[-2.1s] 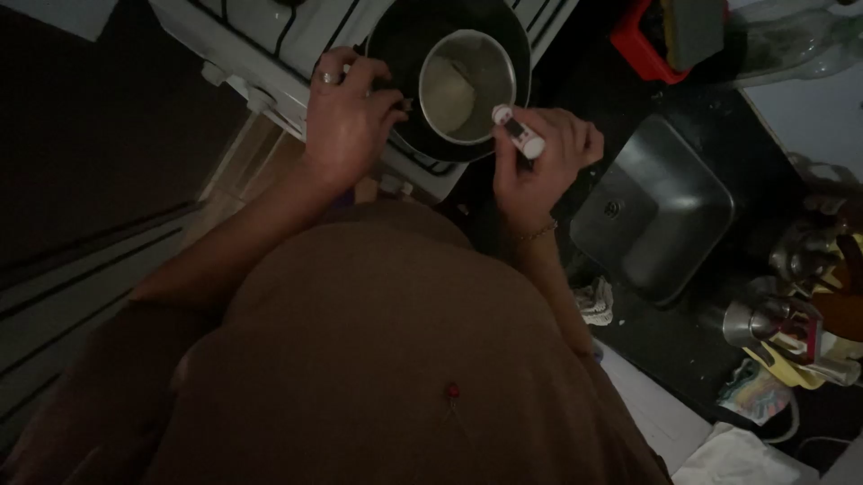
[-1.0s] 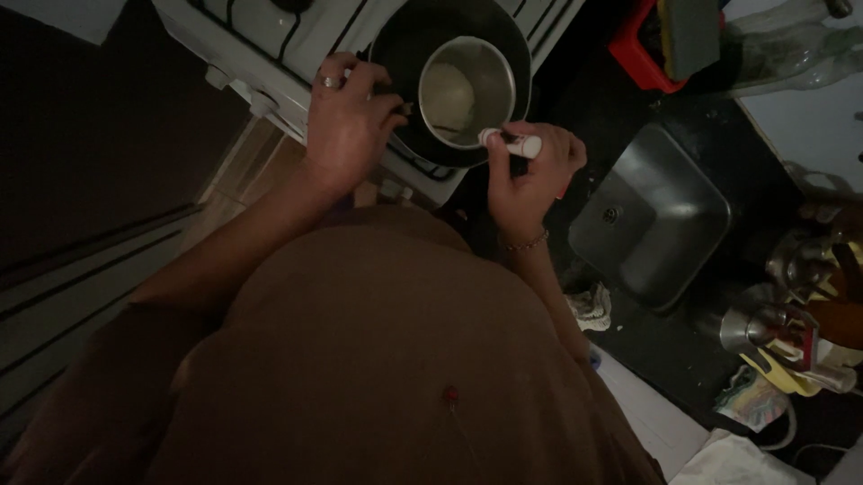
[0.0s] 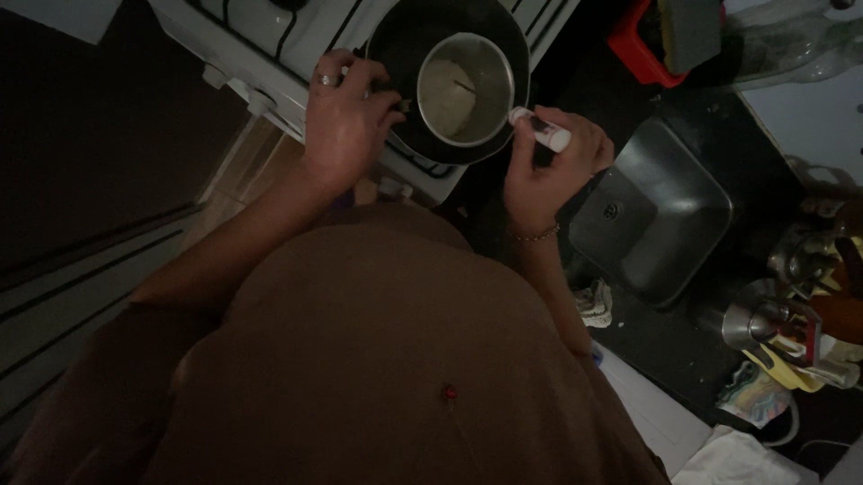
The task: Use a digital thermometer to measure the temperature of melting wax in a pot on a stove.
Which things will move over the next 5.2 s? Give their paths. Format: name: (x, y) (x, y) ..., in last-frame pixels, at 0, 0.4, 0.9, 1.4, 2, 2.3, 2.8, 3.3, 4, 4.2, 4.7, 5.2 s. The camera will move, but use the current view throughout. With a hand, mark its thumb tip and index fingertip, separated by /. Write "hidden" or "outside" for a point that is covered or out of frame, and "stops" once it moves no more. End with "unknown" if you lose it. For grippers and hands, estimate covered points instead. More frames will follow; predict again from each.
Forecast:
white digital probe thermometer: (539, 128) (499, 142) (515, 143) (503, 97) (529, 115) (508, 101) (511, 131) (531, 102) (535, 105) (525, 126) (530, 97) (509, 122)
right hand: (521, 115)/(537, 114) (479, 134)/(495, 129) (493, 132)/(509, 130) (481, 89)/(499, 82) (508, 105)/(524, 99) (487, 95)/(504, 88) (488, 122)/(505, 118) (509, 91)/(522, 88) (515, 94)/(528, 91) (507, 118)/(518, 117) (508, 88)/(523, 84) (487, 114)/(500, 115)

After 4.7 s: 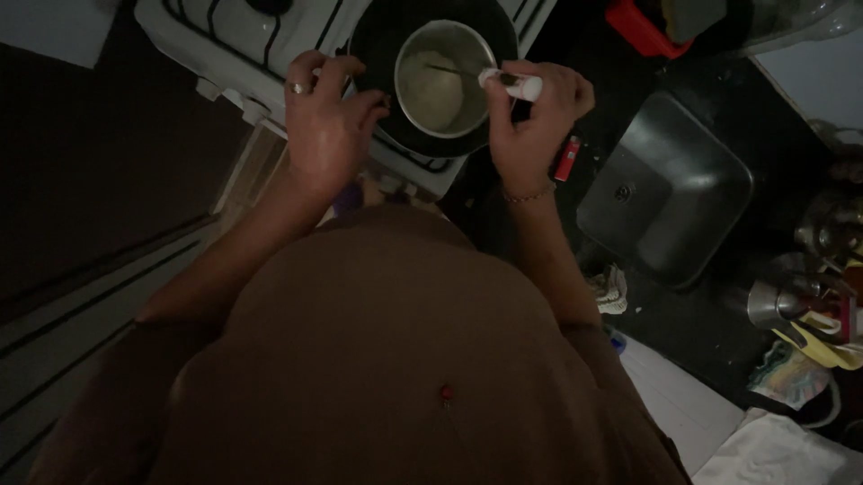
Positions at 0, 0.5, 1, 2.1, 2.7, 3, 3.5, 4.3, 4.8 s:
white digital probe thermometer: (511, 84) (492, 112) (525, 99) (507, 111) (517, 82) (500, 112) (510, 84) (514, 84) (510, 96)
right hand: (488, 76)/(503, 71) (468, 105)/(482, 105) (505, 91)/(517, 88) (487, 105)/(500, 102) (496, 75)/(510, 72) (481, 106)/(495, 103) (490, 79)/(503, 74) (495, 78)/(508, 70) (492, 89)/(504, 89)

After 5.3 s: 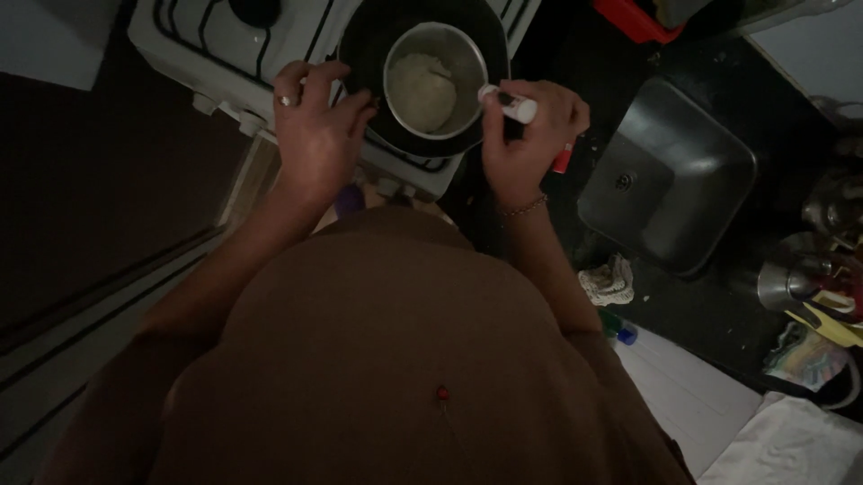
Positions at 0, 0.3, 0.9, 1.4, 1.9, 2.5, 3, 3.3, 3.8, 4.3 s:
white digital probe thermometer: (508, 102) (492, 125) (501, 109) (511, 78) (514, 68) (512, 75) (499, 98) (484, 84) (506, 89) (464, 117)
left hand: (361, 110)/(362, 99) (355, 105)/(358, 94) (364, 108)/(364, 92) (369, 107)/(364, 95) (368, 110)/(366, 89) (365, 107)/(362, 78) (362, 106)/(362, 82) (363, 106)/(364, 85) stops
right hand: (487, 93)/(503, 88) (473, 110)/(484, 114) (481, 98)/(495, 94) (488, 68)/(501, 70) (492, 60)/(508, 56) (487, 69)/(503, 64) (475, 91)/(491, 86) (464, 80)/(481, 67) (483, 79)/(498, 74) (444, 116)/(455, 104)

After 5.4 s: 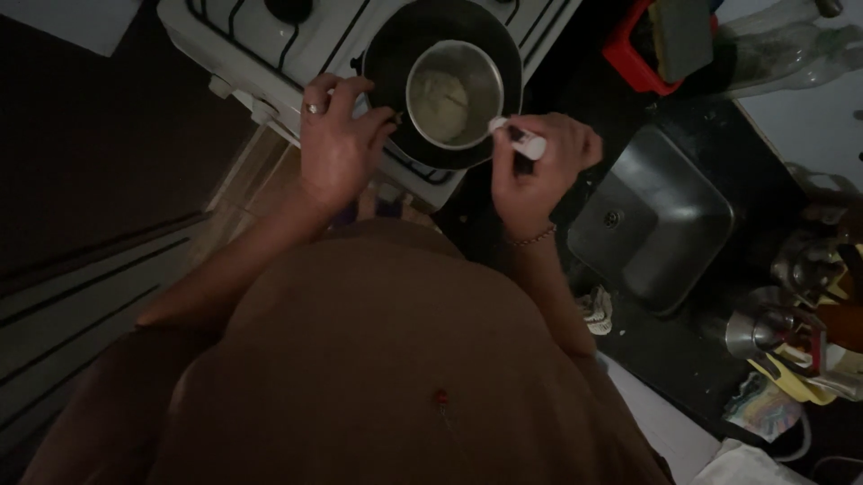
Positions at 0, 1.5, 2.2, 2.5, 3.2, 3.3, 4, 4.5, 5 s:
white digital probe thermometer: (518, 136) (501, 121) (514, 131) (507, 129) (483, 135) (479, 131) (489, 126) (501, 115) (500, 112)
left hand: (385, 125)/(387, 113) (386, 129)/(386, 116) (389, 133)/(388, 118) stops
right hand: (500, 123)/(510, 126) (483, 110)/(500, 108) (493, 118)/(509, 118) (488, 115)/(503, 115) (463, 128)/(478, 122) (457, 126)/(473, 120) (470, 117)/(487, 112) (481, 106)/(497, 102) (482, 104)/(496, 98)

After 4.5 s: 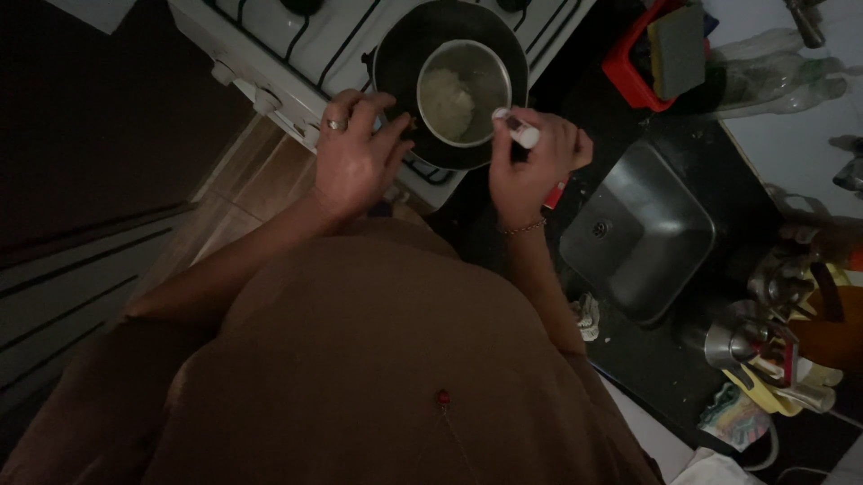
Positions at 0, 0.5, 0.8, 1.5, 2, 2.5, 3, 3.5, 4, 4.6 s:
white digital probe thermometer: (515, 127) (514, 124) (519, 138) (527, 138) (513, 145) (492, 143) (492, 126) (520, 127) stops
right hand: (496, 117)/(512, 114) (497, 114)/(511, 110) (498, 127)/(516, 126) (507, 126)/(523, 125) (493, 134)/(509, 131) (473, 136)/(488, 127) (475, 118)/(490, 113) (501, 117)/(517, 114) (506, 111)/(522, 108) (505, 112)/(522, 107)

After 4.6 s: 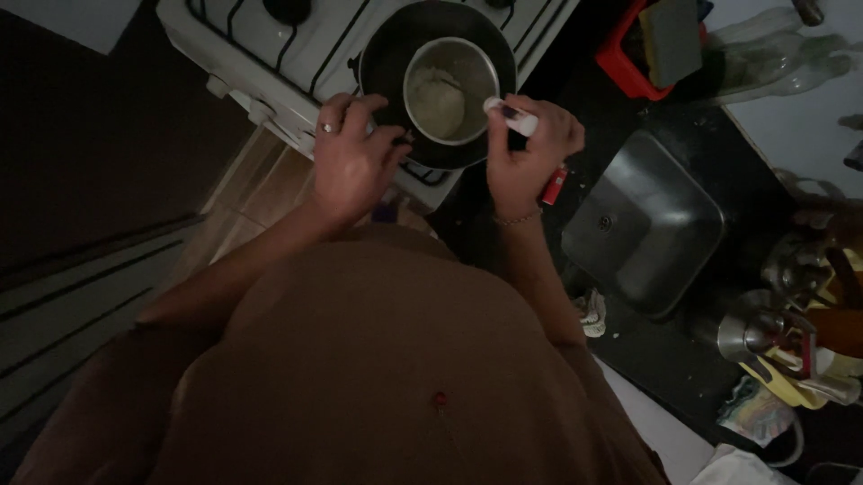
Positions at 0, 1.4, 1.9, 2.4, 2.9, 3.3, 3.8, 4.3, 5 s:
white digital probe thermometer: (511, 116) (532, 120) (503, 124) (529, 133) (527, 111) (520, 137) (544, 128) (538, 119) (535, 139)
left hand: (400, 149)/(398, 131) (396, 145)/(393, 122) (399, 126)/(398, 89) (402, 123)/(401, 88) (404, 125)/(403, 90) (402, 124)/(402, 89) (398, 125)/(398, 93) stops
right hand: (492, 107)/(508, 101) (515, 110)/(532, 106) (485, 118)/(499, 114) (512, 123)/(525, 121) (508, 105)/(524, 99) (504, 129)/(515, 130) (529, 118)/(542, 116) (518, 110)/(534, 108) (519, 128)/(530, 129)

